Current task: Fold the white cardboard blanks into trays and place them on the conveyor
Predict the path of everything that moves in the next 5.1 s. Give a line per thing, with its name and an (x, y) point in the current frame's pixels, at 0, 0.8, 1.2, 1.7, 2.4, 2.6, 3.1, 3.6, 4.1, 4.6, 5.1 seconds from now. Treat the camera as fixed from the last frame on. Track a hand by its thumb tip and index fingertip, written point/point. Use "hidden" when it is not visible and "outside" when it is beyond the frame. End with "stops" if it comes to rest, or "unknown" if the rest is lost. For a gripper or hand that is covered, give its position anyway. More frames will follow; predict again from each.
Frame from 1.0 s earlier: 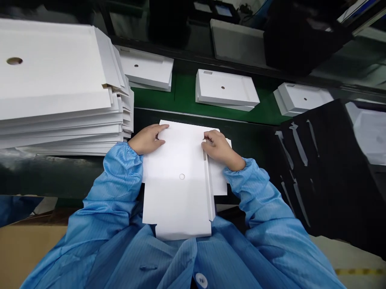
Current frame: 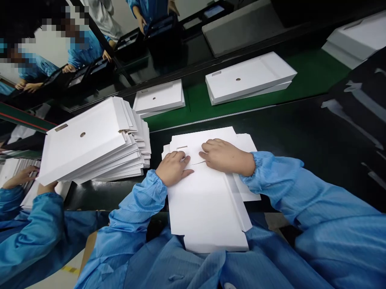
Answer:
white cardboard tray blank: (202, 197) (202, 194) (202, 193) (199, 192) (200, 192) (200, 192) (200, 190) (202, 172) (196, 179) (196, 181) (201, 188)
left hand: (192, 171)/(191, 159) (183, 155)/(187, 153) (186, 157)/(187, 145) (183, 153)/(186, 148) (182, 152)/(187, 149) (182, 151)/(188, 149) (185, 150)/(188, 148) (178, 162)/(173, 143) (180, 157)/(183, 150) (179, 159)/(182, 156) (194, 179)/(191, 176)
right hand: (207, 158)/(205, 158) (199, 152)/(199, 153) (196, 156)/(192, 145) (195, 152)/(194, 149) (202, 150)/(199, 151) (198, 150)/(200, 152) (202, 150)/(204, 151) (236, 145)/(239, 147) (222, 151)/(223, 142) (225, 153)/(221, 149) (220, 171)/(215, 165)

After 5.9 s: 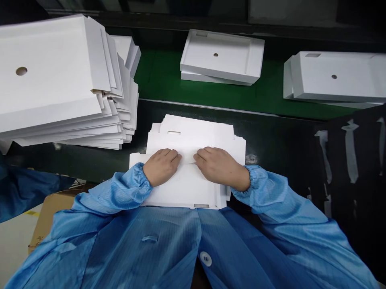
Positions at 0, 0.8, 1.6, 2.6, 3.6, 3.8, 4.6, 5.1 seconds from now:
left hand: (174, 161)/(179, 159) (174, 154)/(177, 146) (172, 154)/(177, 150) (173, 151)/(174, 150) (172, 155)/(172, 157) (173, 155)/(174, 156) (163, 159)/(165, 154) (161, 160)/(164, 157)
right hand: (198, 161)/(199, 162) (195, 155)/(192, 148) (206, 156)/(199, 152) (214, 158)/(221, 155) (214, 159)/(214, 161) (214, 159)/(213, 161) (175, 162)/(173, 155) (173, 162)/(175, 160)

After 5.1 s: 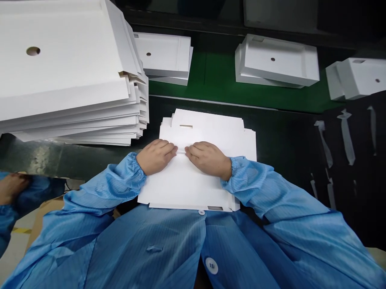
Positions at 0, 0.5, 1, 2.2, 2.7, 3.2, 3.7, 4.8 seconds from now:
white cardboard tray blank: (188, 178) (190, 181) (209, 180) (212, 183) (211, 182) (201, 179) (212, 170) (194, 165)
left hand: (175, 153)/(176, 150) (175, 155)/(175, 154) (192, 154)/(190, 152) (188, 154)/(185, 151) (183, 153)/(179, 154) (168, 148)/(169, 151) (172, 158)/(167, 144) (192, 123)/(194, 107)
right hand: (187, 155)/(187, 153) (190, 157)/(189, 156) (198, 155)/(201, 156) (199, 156)/(200, 157) (208, 160)/(208, 157) (232, 157)/(231, 159) (252, 157)/(247, 154) (217, 125)/(220, 130)

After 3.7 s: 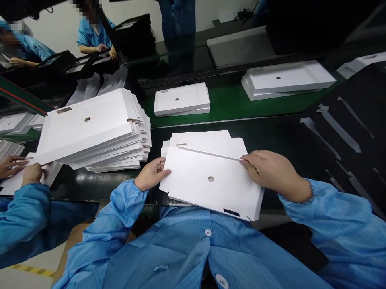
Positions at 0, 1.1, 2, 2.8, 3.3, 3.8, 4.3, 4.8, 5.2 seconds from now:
white cardboard tray blank: (210, 179) (196, 178) (198, 184) (204, 196) (201, 195) stops
left hand: (172, 171)/(170, 162) (186, 142)/(187, 130) (177, 156)/(177, 146) (186, 173)/(187, 162) (188, 162)/(191, 159) (189, 159)/(189, 148) (187, 156)/(188, 155) (187, 157)/(185, 153) (183, 156)/(186, 151)
right hand: (244, 162)/(242, 160) (207, 140)/(212, 144) (211, 151)/(204, 141) (203, 168)/(202, 161) (200, 159)/(204, 162) (198, 159)/(197, 150) (198, 156)/(199, 155) (208, 153)/(207, 153) (210, 153)/(210, 155)

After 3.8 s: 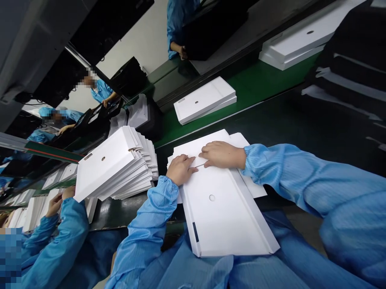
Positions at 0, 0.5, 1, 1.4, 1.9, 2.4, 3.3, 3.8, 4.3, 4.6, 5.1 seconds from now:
white cardboard tray blank: (217, 202) (215, 202) (214, 200) (214, 203) (214, 203) (213, 201) (198, 194) (167, 136) (105, 161) (105, 161) (118, 154)
left hand: (196, 169)/(195, 158) (194, 166)/(195, 164) (194, 167)/(192, 163) (190, 167)/(192, 161) (188, 167)/(189, 162) (182, 168)/(185, 162) (160, 169)/(162, 159) (170, 200)/(170, 193) (178, 202)/(181, 197) stops
right hand: (205, 167)/(202, 157) (203, 164)/(205, 162) (212, 158)/(212, 158) (213, 158)/(215, 160) (208, 158)/(214, 158) (208, 155)/(206, 151) (224, 186)/(218, 172) (191, 155)/(184, 133) (115, 182)/(119, 185) (134, 171)/(130, 167) (148, 152)/(143, 146)

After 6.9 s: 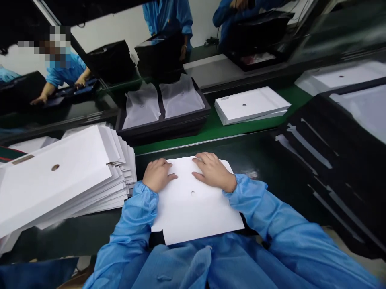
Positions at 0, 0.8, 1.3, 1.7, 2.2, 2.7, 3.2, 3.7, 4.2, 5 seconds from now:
white cardboard tray blank: (193, 195) (193, 196) (193, 196) (193, 195) (193, 196) (194, 196) (195, 197) (196, 196) (196, 196) (203, 203)
left hand: (177, 175)/(172, 167) (185, 187)/(181, 186) (187, 188)/(184, 184) (188, 184)/(187, 182) (184, 176)/(189, 172) (187, 178)/(187, 166) (186, 175)/(190, 168) (187, 176)/(191, 170) (189, 174)/(189, 172) (194, 178)/(191, 179)
right hand: (194, 172)/(192, 160) (205, 181)/(204, 177) (201, 191)/(200, 176) (200, 183)/(200, 177) (198, 172)/(196, 169) (199, 174)/(196, 166) (200, 174)/(193, 166) (198, 176)/(192, 167) (201, 174)/(195, 167) (204, 176)/(204, 176)

